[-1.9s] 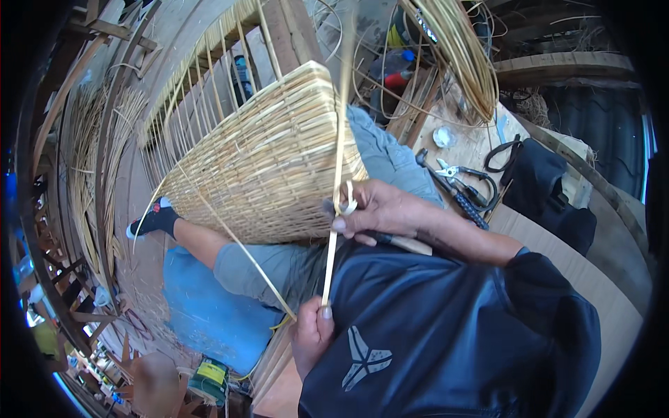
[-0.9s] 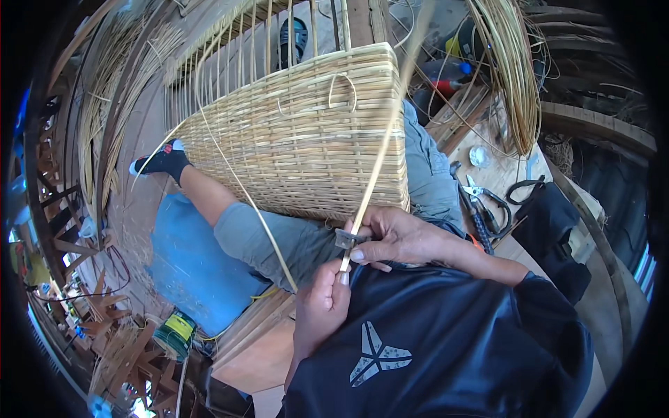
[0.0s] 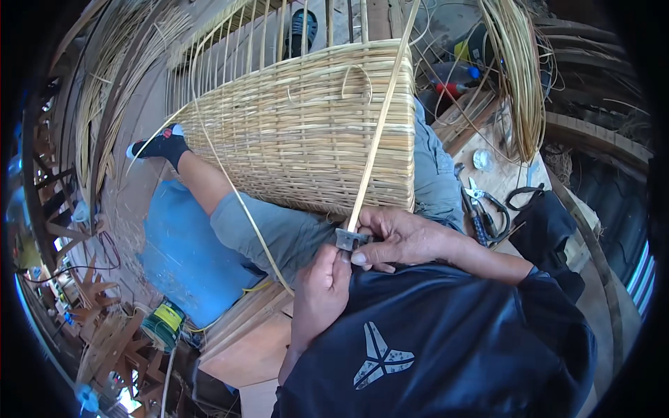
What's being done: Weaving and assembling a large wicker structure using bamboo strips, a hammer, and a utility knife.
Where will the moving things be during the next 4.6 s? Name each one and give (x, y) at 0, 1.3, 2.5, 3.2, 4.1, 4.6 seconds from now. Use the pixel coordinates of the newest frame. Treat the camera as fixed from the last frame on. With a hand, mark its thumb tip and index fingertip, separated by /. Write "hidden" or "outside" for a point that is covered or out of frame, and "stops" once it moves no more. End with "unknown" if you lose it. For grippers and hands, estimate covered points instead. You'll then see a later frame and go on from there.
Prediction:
long bamboo strip: (354, 217) (331, 225) (348, 237) (346, 239) (342, 250) (352, 238)
wooden-handled knife: (358, 242) (353, 242) (394, 223) (367, 231) (337, 257) (344, 240)
left hand: (344, 258)/(342, 255) (323, 269)/(327, 269) (325, 318)/(325, 313) (339, 288)/(334, 284) (331, 312)/(327, 315) (342, 263)/(337, 259)
right hand: (349, 257)/(348, 248) (349, 259)/(336, 241) (355, 212)/(356, 208) (351, 243)/(344, 233) (342, 268)/(336, 250) (342, 260)/(341, 241)

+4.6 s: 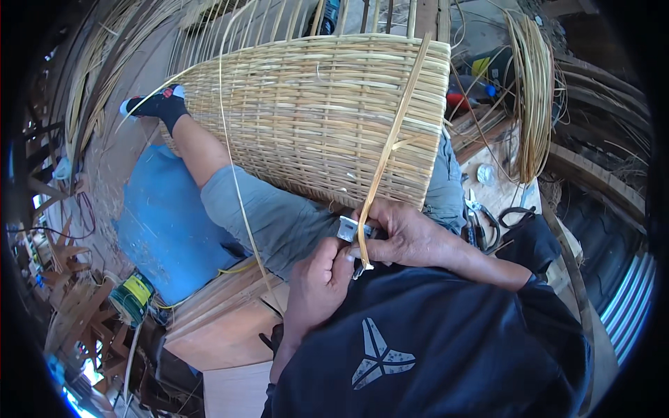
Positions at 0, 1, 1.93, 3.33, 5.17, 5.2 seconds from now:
long bamboo strip: (363, 230) (385, 242) hidden outside (374, 7) (365, 5)
wooden-handled knife: (355, 231) (452, 213) hidden hidden hidden hidden
left hand: (348, 254)/(343, 250) (313, 333)/(311, 333) unknown
right hand: (351, 251)/(351, 232) (445, 174)/(445, 171) (472, 46)/(467, 49) (483, 24)/(479, 18) (440, 12)/(448, 14) (437, 10)/(444, 12)

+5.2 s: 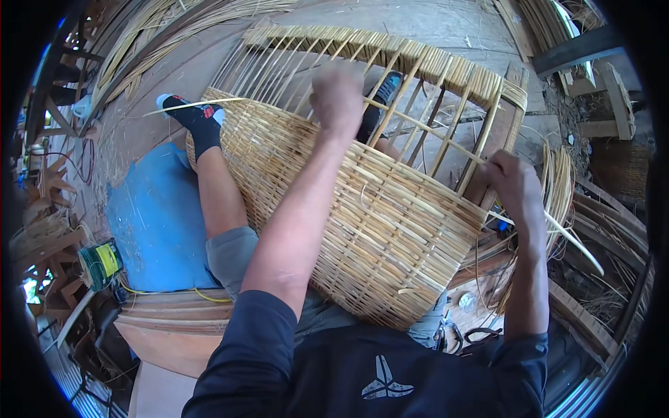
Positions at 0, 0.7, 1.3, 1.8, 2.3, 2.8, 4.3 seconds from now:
long bamboo strip: (434, 132) (408, 117) (398, 115) (399, 117) (410, 122) (398, 116) (312, 109)
left hand: (364, 80)/(352, 85) (332, 90)/(322, 94) (321, 90)/(322, 98) (319, 91)/(321, 95) (281, 85)/(284, 82) (312, 89)/(312, 89) (128, 118)/(124, 119)
right hand: (494, 170)/(499, 170) (478, 154)/(483, 156) (483, 163)/(475, 162) (477, 149)/(471, 148) (479, 166)/(475, 164) (477, 163)/(471, 158) (525, 206)/(523, 183)

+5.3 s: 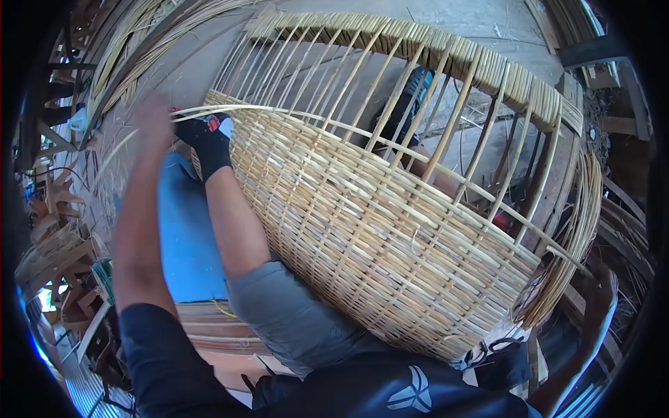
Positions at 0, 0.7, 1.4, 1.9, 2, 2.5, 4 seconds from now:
woven wicker panel on wooden frame: (371, 188) (371, 188) (389, 182) (375, 190) (363, 189) (387, 202) (391, 201)
long bamboo strip: (371, 136) (506, 197) (505, 205) (458, 178) (418, 160) (429, 157) (427, 177)
left hand: (168, 113)/(167, 109) (132, 130)/(128, 128) (331, 145)/(322, 123) (289, 123)/(279, 103) (272, 115)/(267, 104) (209, 100)/(206, 103) (262, 84)/(255, 91)
right hand: (595, 288)/(599, 277) (566, 274)/(584, 263) (523, 241)/(506, 232) (537, 255)/(527, 242) (534, 257)/(529, 239) (535, 261)/(523, 250) (544, 247)/(536, 228)

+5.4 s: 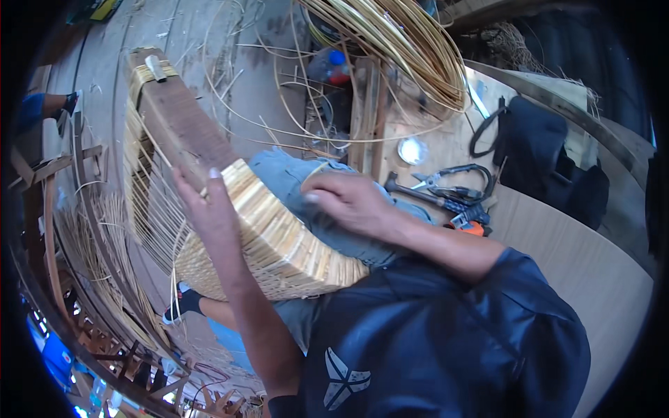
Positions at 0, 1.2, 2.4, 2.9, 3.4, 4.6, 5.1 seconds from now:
woven wicker panel on wooden frame: (225, 214) (209, 234) (210, 235) (250, 222) (241, 212) stops
long bamboo strip: (183, 228) (171, 244) (172, 244) (191, 216) (191, 216) (204, 206) (205, 207)
black hammer: (423, 195) (325, 149) (232, 125) (325, 158) (437, 214) stops
dark-handled screwdriver: (460, 193) (460, 193) (460, 193) (460, 193) (460, 193) (224, 104) (156, 271)
left hand: (212, 172)/(180, 169) (199, 197)/(209, 203) (202, 201)/(202, 205) (198, 269)/(188, 266) (193, 243)/(181, 232) (182, 267)/(181, 270) (179, 261)/(182, 265)
right hand: (313, 192)/(309, 181) (339, 144)/(346, 160) (266, 125)/(289, 133) (371, 171)/(380, 171) (459, 212)/(458, 205) (331, 54)/(330, 17) (160, 196)/(177, 194)

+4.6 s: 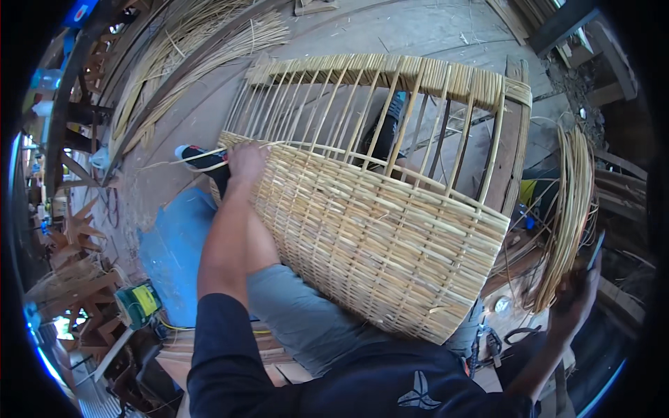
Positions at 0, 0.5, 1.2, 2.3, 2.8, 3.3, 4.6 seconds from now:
woven wicker panel on wooden frame: (366, 199) (372, 197) (359, 188) (375, 201) (383, 203) (427, 210) (453, 222)
long bamboo strip: (355, 155) (356, 156) (321, 147) (383, 173) (383, 173) (383, 173) hidden
dark-handled screwdriver: (593, 259) (429, 190) (333, 161) (478, 143) (547, 183) (592, 229) (484, 263)
left hand: (266, 150)/(255, 147) (268, 142)/(260, 146) (268, 142)/(259, 137) (377, 193)/(372, 165) (376, 190)/(363, 162) (453, 221)/(450, 189) (486, 203)/(490, 158)
right hand: (588, 270)/(589, 248) (480, 164)/(488, 186) (370, 141)/(380, 157) (480, 145)/(471, 160) (523, 182)/(523, 204) (567, 232)/(552, 224) (469, 267)/(470, 252)

